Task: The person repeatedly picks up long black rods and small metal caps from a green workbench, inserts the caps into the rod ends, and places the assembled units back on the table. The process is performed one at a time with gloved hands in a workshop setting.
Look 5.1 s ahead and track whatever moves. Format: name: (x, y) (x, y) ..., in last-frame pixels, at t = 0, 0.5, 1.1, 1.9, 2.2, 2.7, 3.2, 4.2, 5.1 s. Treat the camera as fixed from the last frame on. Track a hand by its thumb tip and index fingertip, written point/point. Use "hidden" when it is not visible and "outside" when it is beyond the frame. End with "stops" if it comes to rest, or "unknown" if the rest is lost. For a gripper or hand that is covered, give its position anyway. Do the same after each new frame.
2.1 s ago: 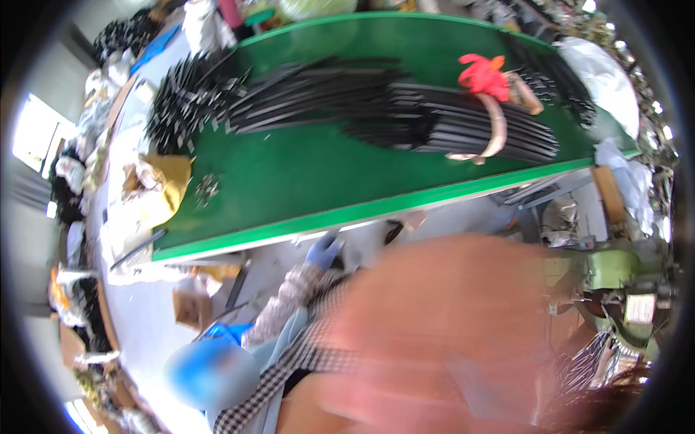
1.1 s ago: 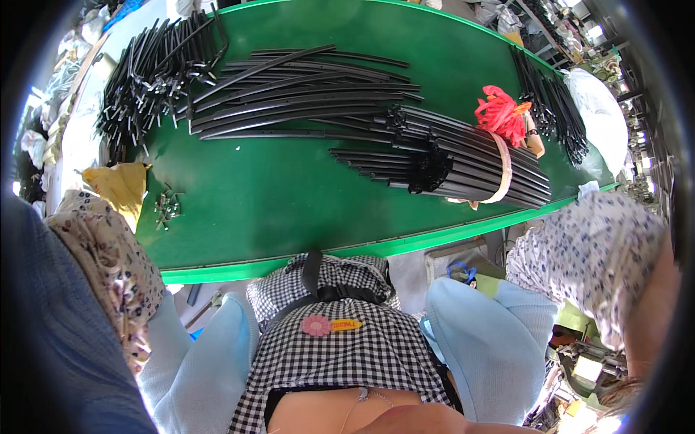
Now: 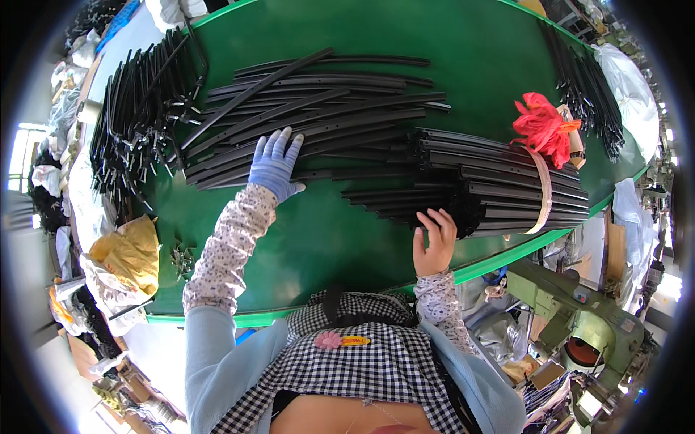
strapped bundle of black tubes: (483, 187) (483, 187) (478, 193) (496, 180) (518, 169) (513, 165) stops
bunch of red fabric: (545, 128) (545, 128) (545, 128) (551, 110) (561, 91) (553, 95) stops
pile of loose black tubes: (309, 122) (310, 114) (320, 120) (324, 130) (324, 130) (309, 123) (317, 134) (326, 162) (332, 177)
left hand: (300, 186)/(297, 131) (306, 141)/(286, 114) (340, 182)/(328, 161) (388, 191)/(383, 183) (426, 188)/(419, 179) (248, 107)/(235, 99) (259, 114)/(253, 122) (301, 93)/(293, 87) (262, 147)/(245, 142)
right hand: (421, 229)/(420, 214) (452, 233)/(461, 223) (514, 239)/(514, 244) (558, 208)/(549, 199) (578, 176)/(569, 181) (395, 99)/(394, 90) (360, 119)/(367, 115) (351, 203)/(362, 187) (373, 266)/(381, 258)

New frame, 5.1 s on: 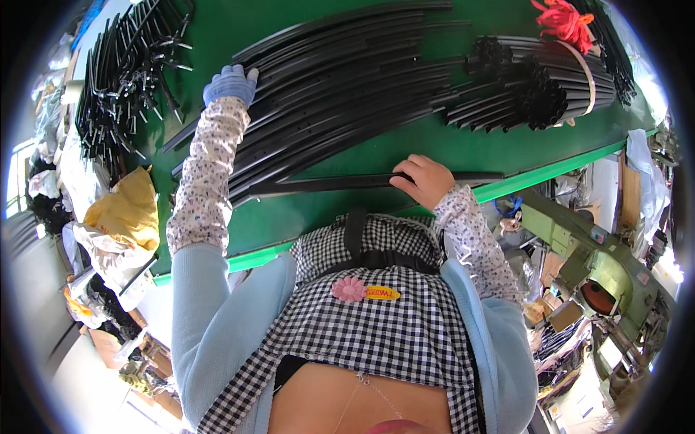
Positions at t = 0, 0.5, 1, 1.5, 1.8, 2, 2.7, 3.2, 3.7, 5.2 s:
pile of loose black tubes: (337, 98) (331, 92) (300, 95) stops
long black tube: (375, 181) (371, 183) (362, 188) stops
long black tube: hidden hidden (386, 78) (385, 68) (324, 143) (359, 172) (317, 179) (339, 162) (359, 169) (361, 71)
small metal spring clip: hidden hidden hidden hidden hidden hidden (187, 223) (229, 220) (328, 220) (321, 225)
left hand: (257, 71)/(239, 70) (250, 79)/(231, 79) (299, 191)/(291, 172) (326, 209)/(318, 196) (299, 190)/(285, 174) (283, 176)/(277, 160) (197, 220)/(188, 222) (232, 220)/(228, 216) (343, 243)/(322, 209) (311, 237)/(314, 209)
right hand: (393, 181)/(399, 173) (383, 178)/(383, 170) (344, 133)/(360, 47) (376, 141)/(339, 60) (399, 161)/(396, 160) (408, 162)/(415, 154) (361, 186)/(371, 174) (355, 169)/(354, 150) (329, 213)/(346, 237) (368, 121)/(338, 62)

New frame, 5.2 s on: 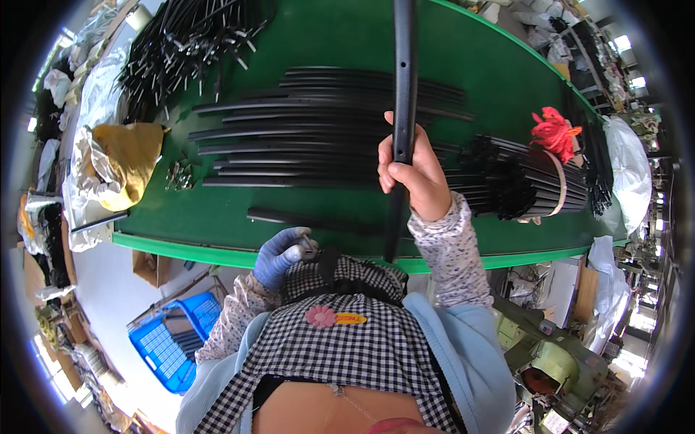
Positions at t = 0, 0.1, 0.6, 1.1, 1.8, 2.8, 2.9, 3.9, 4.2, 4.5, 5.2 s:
long black tube: (404, 125) (424, 120) (430, 203) (405, 218) (399, 232) (380, 246) (378, 245) (353, 249) (361, 241) (374, 242) (374, 242)
small metal spring clip: (308, 243) (302, 234) (265, 213) (292, 228) hidden hidden hidden hidden hidden hidden hidden
small metal spring clip: hidden hidden hidden hidden hidden hidden hidden (182, 174) (239, 194) (319, 221) (310, 205)
left hand: (298, 249)/(306, 229) (287, 241)/(298, 220) (243, 230)/(250, 199) (299, 263)/(294, 222) (285, 222)/(331, 211) (305, 279)/(297, 263) (299, 280)/(292, 264) (189, 186)/(191, 174) (231, 190)/(232, 186) (303, 222)/(306, 215) (296, 208)/(303, 202)
right hand: (393, 161)/(387, 115) (412, 147)/(412, 103) (467, 186)/(452, 178) (451, 204)/(436, 199) (444, 225)/(430, 219) (419, 228)/(404, 230) (414, 230)/(398, 233) (373, 253)/(370, 240) (364, 246)/(371, 234) (327, 210)/(315, 212) (313, 201)/(308, 200)

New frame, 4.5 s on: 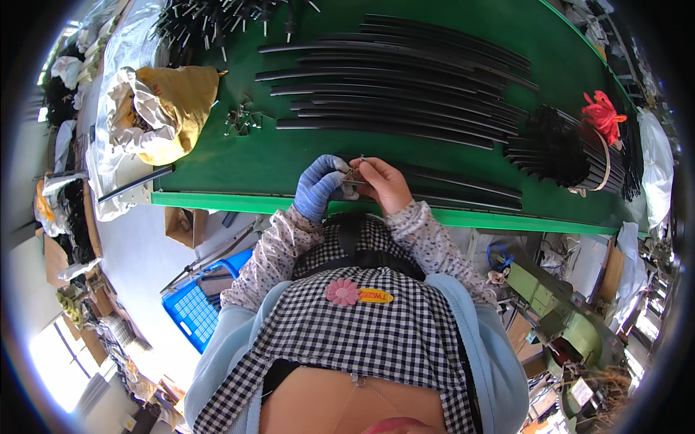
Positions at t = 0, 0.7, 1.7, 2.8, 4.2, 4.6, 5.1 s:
long black tube: (386, 128) (386, 128) (389, 135) (364, 144) (391, 185) (404, 207) (424, 205)
small metal spring clip: (354, 174) (344, 156) (281, 157) (181, 157) hidden hidden hidden
left hand: (337, 175)/(340, 167) (328, 159)/(336, 153) (284, 161)/(280, 153) (174, 169)/(184, 139) (289, 183)/(273, 150) (293, 230)/(297, 209) (359, 195)/(370, 150)
right hand: (364, 162)/(350, 164) (348, 151)/(342, 150) (387, 142)/(392, 127) (423, 163)/(413, 121) (442, 220)/(436, 192) (457, 224)/(445, 204) (452, 190)/(452, 166)

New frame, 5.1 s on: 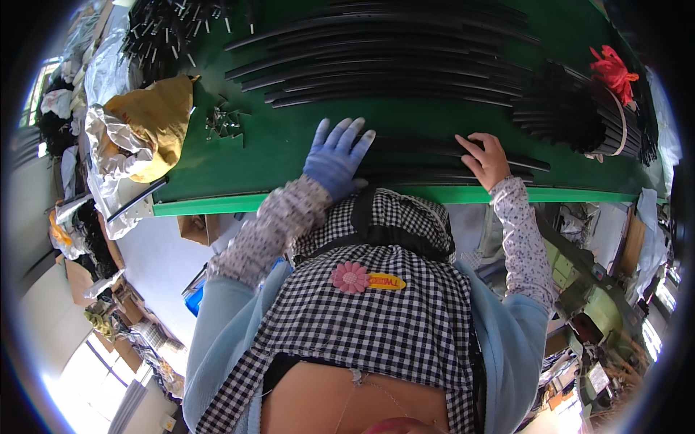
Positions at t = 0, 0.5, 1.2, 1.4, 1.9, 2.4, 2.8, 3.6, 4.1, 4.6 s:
long black tube: (434, 180) (393, 172) (370, 167) (370, 167) (370, 167) (370, 167) hidden hidden hidden hidden
long black tube: (393, 94) (393, 94) (393, 94) (393, 94) (393, 94) (388, 108) (365, 120) (360, 163) (364, 166) (378, 122)
small metal spring clip: hidden hidden (341, 130) (350, 135) (329, 146) (271, 139) (218, 137) hidden hidden hidden
left hand: (366, 176)/(372, 129) (309, 185)/(310, 149) (339, 152)/(334, 142) (340, 147)/(338, 138) (314, 141)/(329, 137) (250, 140)/(270, 133) (193, 149)/(209, 130) (218, 151)/(263, 142) (231, 158)/(286, 143) (247, 121)/(241, 109)
right hand: (464, 162)/(462, 136) (411, 173)/(401, 140) (346, 132)/(344, 129) (356, 130)/(350, 136) (333, 153)/(338, 146) (367, 118)/(375, 104) (356, 130)/(369, 112) (386, 174)/(394, 155) (388, 174)/(394, 157) (360, 132)/(365, 118)

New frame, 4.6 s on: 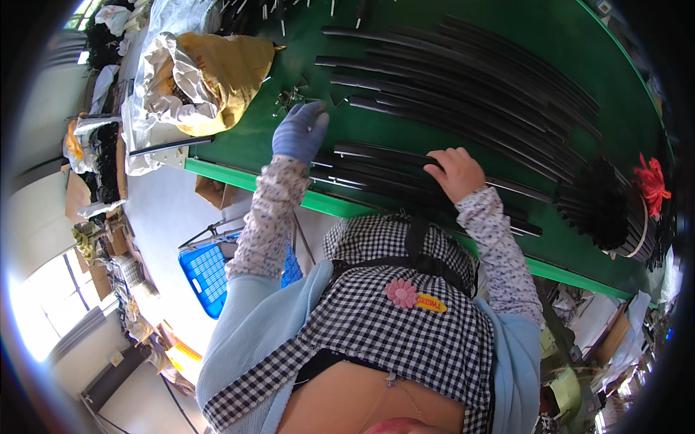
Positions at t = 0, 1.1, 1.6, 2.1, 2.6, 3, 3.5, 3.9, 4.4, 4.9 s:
long black tube: (463, 127) (463, 127) (463, 127) (459, 146) (458, 172) (457, 211) (463, 226) (467, 222) (487, 219) (471, 225)
small metal spring clip: hidden (414, 160) (347, 104) (331, 125) (328, 131) (337, 173) hidden hidden hidden hidden
left hand: (324, 117)/(320, 101) (422, 185)/(412, 148) (355, 104)/(348, 101) (318, 123)/(328, 121) (308, 132)/(317, 122) (313, 168)/(377, 163) (355, 183)/(392, 185) (358, 181)/(371, 153) (398, 195)/(408, 165) (391, 204)/(382, 211)
right hand: (427, 168)/(435, 157) (422, 153)/(418, 143) (427, 165)/(431, 161) (415, 143)/(437, 136) (428, 173)/(448, 169) (435, 219)/(444, 211) (447, 232)/(456, 221) (455, 228)/(467, 216) (482, 228)/(488, 221) (470, 230)/(467, 220)

